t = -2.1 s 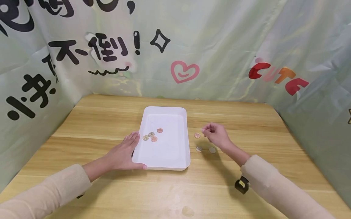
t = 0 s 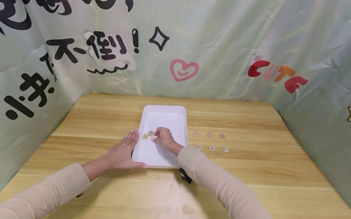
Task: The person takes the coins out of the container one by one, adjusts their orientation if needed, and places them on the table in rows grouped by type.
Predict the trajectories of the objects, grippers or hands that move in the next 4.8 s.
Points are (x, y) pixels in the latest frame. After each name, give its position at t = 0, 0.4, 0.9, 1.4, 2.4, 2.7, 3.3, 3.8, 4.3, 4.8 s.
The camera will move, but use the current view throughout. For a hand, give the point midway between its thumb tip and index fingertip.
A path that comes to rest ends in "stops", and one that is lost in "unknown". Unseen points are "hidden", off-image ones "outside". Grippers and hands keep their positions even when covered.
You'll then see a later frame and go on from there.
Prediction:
copper coin: (154, 138) (154, 138) (158, 136) (173, 129) (215, 131) (224, 134) (234, 136) stops
right hand: (156, 139) (158, 139) (163, 136) (179, 130) (221, 132) (230, 135) (240, 137) (241, 136) (225, 124) (200, 117)

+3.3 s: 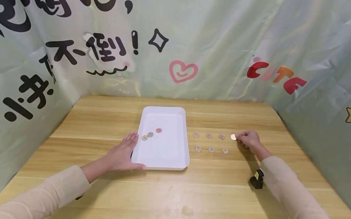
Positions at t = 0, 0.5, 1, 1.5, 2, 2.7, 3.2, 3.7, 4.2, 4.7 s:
right hand: (240, 138) (240, 137) (224, 126) (199, 118) (175, 108) (160, 121) (159, 130) (160, 130) (160, 130) (163, 130)

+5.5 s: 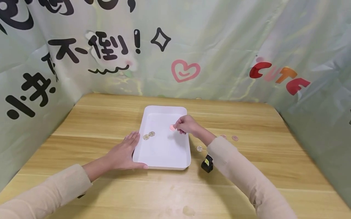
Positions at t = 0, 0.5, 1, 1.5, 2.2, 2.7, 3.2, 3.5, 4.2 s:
copper coin: (173, 127) (188, 132) (208, 137) (223, 143) (240, 142) (247, 140) stops
right hand: (178, 128) (194, 133) (213, 138) (228, 145) (246, 144) (254, 143) (254, 143) (254, 139) (226, 126)

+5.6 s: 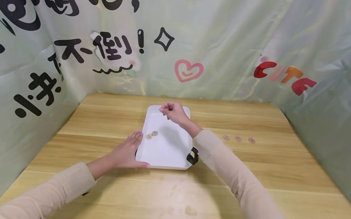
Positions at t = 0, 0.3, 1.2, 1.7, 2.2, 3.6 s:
gold coin: (155, 133) (155, 133) (154, 133) (155, 130) (168, 122) (217, 137)
right hand: (162, 110) (156, 115) (156, 134) (158, 129) (171, 122) (223, 137)

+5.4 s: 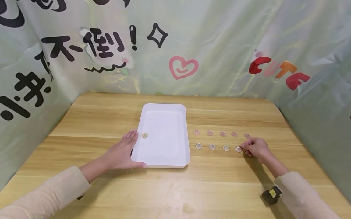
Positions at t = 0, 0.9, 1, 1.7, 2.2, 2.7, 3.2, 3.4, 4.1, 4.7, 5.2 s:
gold coin: (145, 136) (145, 136) (145, 136) (145, 136) (145, 136) (145, 136) (145, 135) (145, 134) (154, 125) (173, 125) (189, 129)
right hand: (246, 148) (211, 127) (206, 125) (166, 110) (149, 114) (148, 134) (147, 136) (147, 136) (159, 124) (178, 124) (194, 129)

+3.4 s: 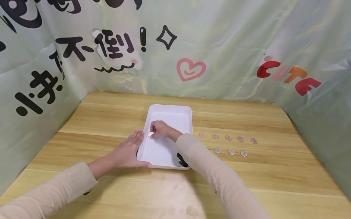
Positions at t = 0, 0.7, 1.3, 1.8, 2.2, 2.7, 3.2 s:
gold coin: (151, 134) (160, 126) (179, 126) (195, 131) (207, 134) (225, 140) (248, 147)
right hand: (153, 136) (165, 125) (183, 126) (200, 131) (212, 135) (230, 141) (252, 149)

